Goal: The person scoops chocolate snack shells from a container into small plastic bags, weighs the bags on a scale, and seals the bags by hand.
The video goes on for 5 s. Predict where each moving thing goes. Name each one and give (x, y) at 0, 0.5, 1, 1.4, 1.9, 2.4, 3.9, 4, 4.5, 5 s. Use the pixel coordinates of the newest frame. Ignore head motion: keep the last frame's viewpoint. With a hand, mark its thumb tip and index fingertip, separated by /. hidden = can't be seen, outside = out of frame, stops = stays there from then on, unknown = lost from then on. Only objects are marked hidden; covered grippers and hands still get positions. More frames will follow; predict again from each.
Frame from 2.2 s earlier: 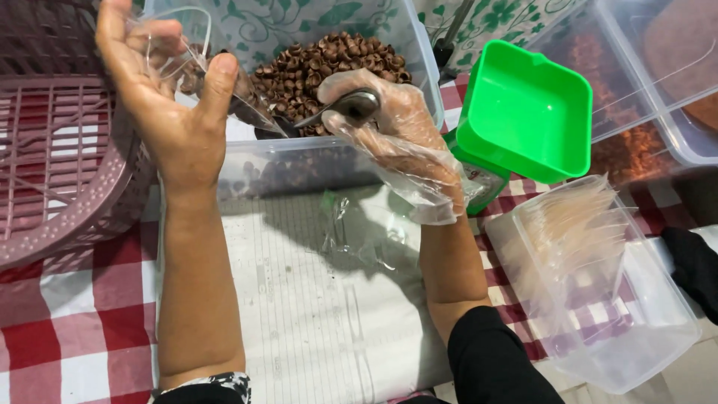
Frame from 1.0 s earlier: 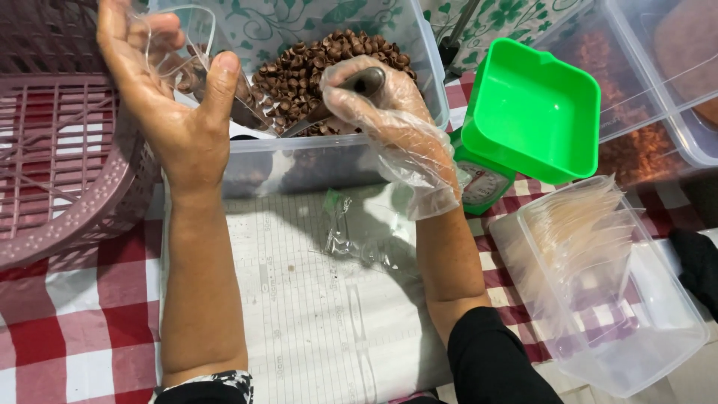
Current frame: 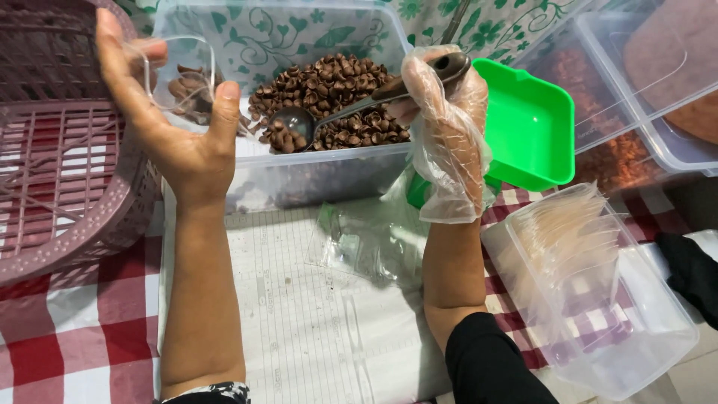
metal ladle with dark handle: (361, 104) (395, 67) (382, 73) (347, 101) (336, 99) (330, 111) (333, 134) (340, 136) hidden hidden
clear zip bag of chocolate shells: (196, 92) (230, 101) (243, 103) (239, 101) (226, 94) (227, 93) (202, 86) (203, 85) (230, 96) (282, 147)
left hand: (230, 81)/(106, 25) (267, 103)/(190, 34) (279, 111)/(208, 42) (276, 100)/(199, 37) (262, 100)/(184, 29) (265, 97)/(182, 30) (227, 77)/(137, 20) (228, 78)/(139, 20) (253, 96)/(145, 22) (334, 195)/(197, 68)
right hand: (413, 63)/(417, 68) (481, 57)/(478, 66) (479, 101)/(479, 78) (398, 174)/(425, 140) (397, 168)/(419, 143) (413, 166)/(437, 144) (379, 113)/(378, 123) (377, 102)/(372, 116) (311, 145)/(317, 78) (325, 168)/(243, 101)

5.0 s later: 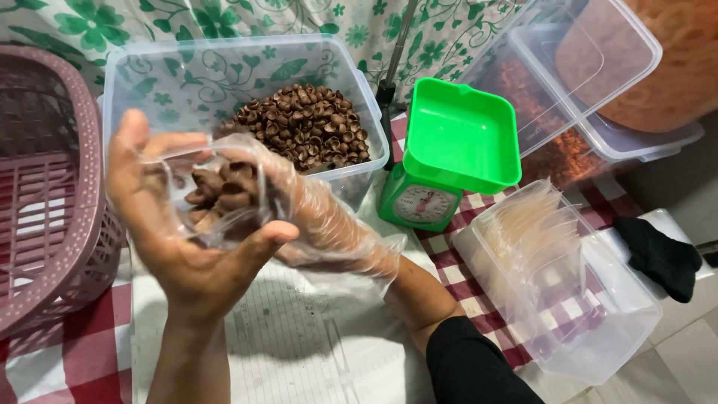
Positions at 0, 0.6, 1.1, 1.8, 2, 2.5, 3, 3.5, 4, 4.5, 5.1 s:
clear zip bag of chocolate shells: (224, 189) (249, 147) (301, 113) (338, 102) (352, 92) (357, 92) (349, 93) (357, 95) (358, 97) (364, 98) (360, 103)
left hand: (283, 227)/(132, 126) (204, 163)/(210, 106) (254, 154)/(266, 118) (282, 163)/(288, 136) (291, 159)/(286, 144) (300, 160)/(283, 157) (297, 165)/(281, 154) (304, 164)/(295, 147) (298, 163)/(295, 163) (321, 183)/(297, 140) (323, 174)/(314, 161)
right hand: (262, 206)/(186, 149) (290, 132)/(251, 111) (338, 96)/(298, 76) (360, 96)/(351, 63) (379, 94)/(372, 56) (387, 108)/(389, 79) (381, 112)/(374, 81) (388, 99)/(387, 61) (382, 111)/(389, 53) (391, 100)/(388, 56) (395, 104)/(384, 60)

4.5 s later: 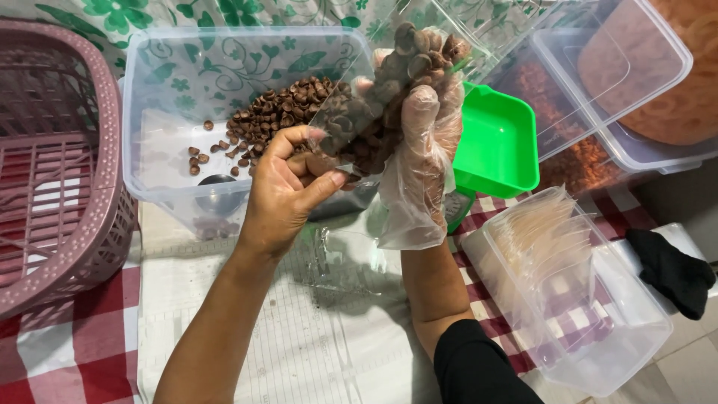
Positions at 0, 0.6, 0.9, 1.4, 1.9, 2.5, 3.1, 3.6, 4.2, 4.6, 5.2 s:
metal ladle with dark handle: (325, 202) (325, 202) (325, 202) (325, 202) hidden hidden hidden (298, 161) (242, 126) (266, 128) (289, 141)
clear zip bag of chocolate shells: (393, 92) (388, 97) (377, 101) (300, 138) (287, 142) (176, 142) (157, 143) (148, 145) (151, 147) (175, 148) (115, 125)
left hand: (341, 176)/(319, 132) (342, 167)/(334, 154) (337, 177)/(335, 161) (310, 170)/(279, 93) (329, 193)/(293, 108) (195, 158)/(169, 106) (190, 153)/(150, 109) (186, 153)/(148, 114) (187, 159)/(144, 115) (204, 163)/(167, 116) (164, 130)/(39, 91)
right hand: (424, 95)/(421, 50) (429, 99)/(416, 54) (422, 102)/(410, 52) (344, 131)/(313, 86) (343, 122)/(335, 90) (310, 138)/(310, 118) (329, 162)/(324, 161) (314, 151)/(310, 149) (224, 147)/(221, 136) (258, 151)/(255, 128) (290, 105)/(295, 92)

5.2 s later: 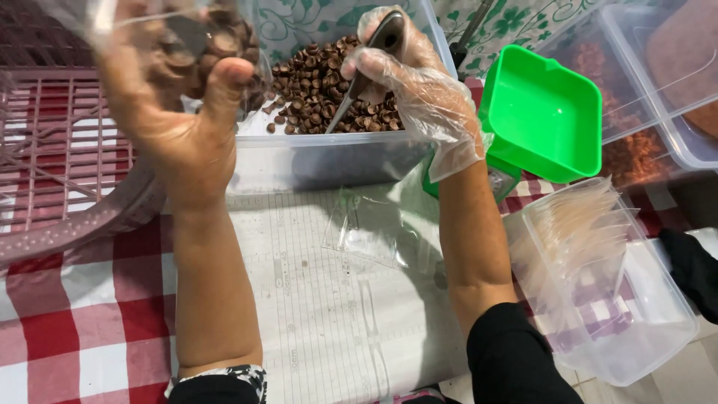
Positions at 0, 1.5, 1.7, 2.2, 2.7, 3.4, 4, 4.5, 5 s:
metal ladle with dark handle: (351, 95) (452, 58) (461, 54) (458, 52) (438, 47) (390, 50) (447, 27) outside (518, 11)
clear zip bag of chocolate shells: (191, 54) (225, 47) (207, 46) (220, 78) (342, 97) (361, 102) (284, 119) stops
left hand: (237, 66)/(119, 3) (238, 39)/(175, 9) (190, 43)/(86, 7) (182, 53)/(132, 20) (342, 81)/(270, 25) (408, 135)/(327, 21) (311, 108)/(248, 2) (302, 113)/(244, 10) (306, 113)/(250, 11)
right hand: (365, 53)/(369, 39) (511, 20)/(505, 29) (519, 18)/(515, 25) (517, 21)/(514, 26) (452, 31)/(465, 28) (421, 43)/(427, 41) (507, 29)/(498, 23) (616, 40)/(571, 54) (637, 78)/(583, 56)

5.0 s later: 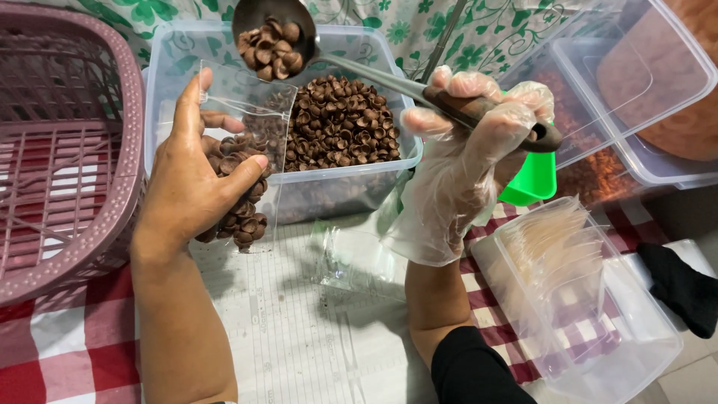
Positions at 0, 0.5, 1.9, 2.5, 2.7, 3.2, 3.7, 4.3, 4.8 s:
metal ladle with dark handle: (387, 82) (371, 112) (307, 134) (308, 138) (305, 137) (298, 149) (316, 147) (340, 136) (370, 121)
clear zip bag of chocolate shells: (241, 163) (238, 160) (173, 140) (148, 128) (155, 129) (173, 134) (178, 139) (228, 114) (214, 111)
left hand: (264, 157)/(206, 71) (265, 150)/(201, 64) (186, 172)/(70, 60) (158, 141)/(105, 103) (174, 156)/(72, 138) (223, 170)/(76, 129) (232, 178)/(115, 145) (273, 118)/(167, 57) (254, 106)/(131, 51)
right hand: (518, 126)/(490, 102) (489, 178)/(498, 163) (301, 131)/(297, 125) (301, 133)/(302, 128) (299, 131)/(304, 129) (302, 137)/(307, 126) (320, 119)/(326, 110) (357, 87)/(368, 81) (427, 69)/(441, 69)

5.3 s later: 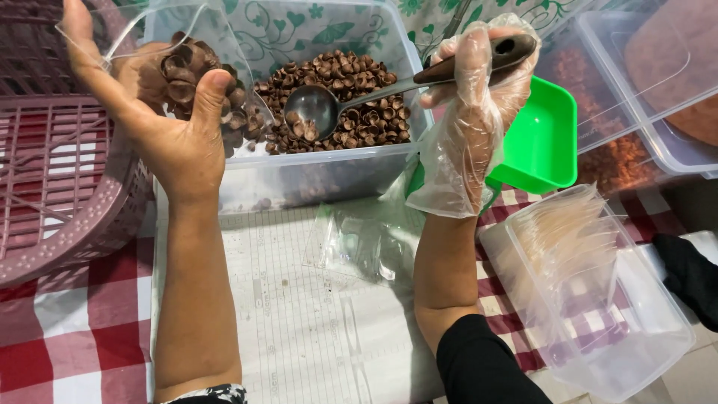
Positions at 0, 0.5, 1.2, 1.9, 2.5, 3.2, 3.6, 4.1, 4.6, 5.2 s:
metal ladle with dark handle: (398, 88) (438, 36) (384, 44) (405, 26) (341, 104) (331, 135) (385, 121) (385, 121) (385, 121) hidden
clear zip bag of chocolate shells: (193, 81) (231, 87) (225, 90) (212, 84) (193, 80) (206, 79) (221, 126) (301, 119) (308, 114) (335, 117)
left hand: (226, 67)/(70, 26) (272, 95)/(176, 13) (266, 89)/(165, 14) (249, 83)/(145, 10) (229, 70)/(149, 24) (220, 92)/(117, 19) (233, 174)/(134, 67) (293, 167)/(220, 57) (297, 147)/(257, 65) (326, 144)/(304, 67)
right hand: (478, 35)/(489, 39) (547, 52)/(554, 56) (494, 100)/(528, 83) (522, 94)/(543, 87) (350, 76)/(372, 59) (361, 96)/(375, 103) (296, 208)/(292, 85) (303, 187)/(326, 74) (328, 165)/(321, 82) (345, 154)/(349, 67)

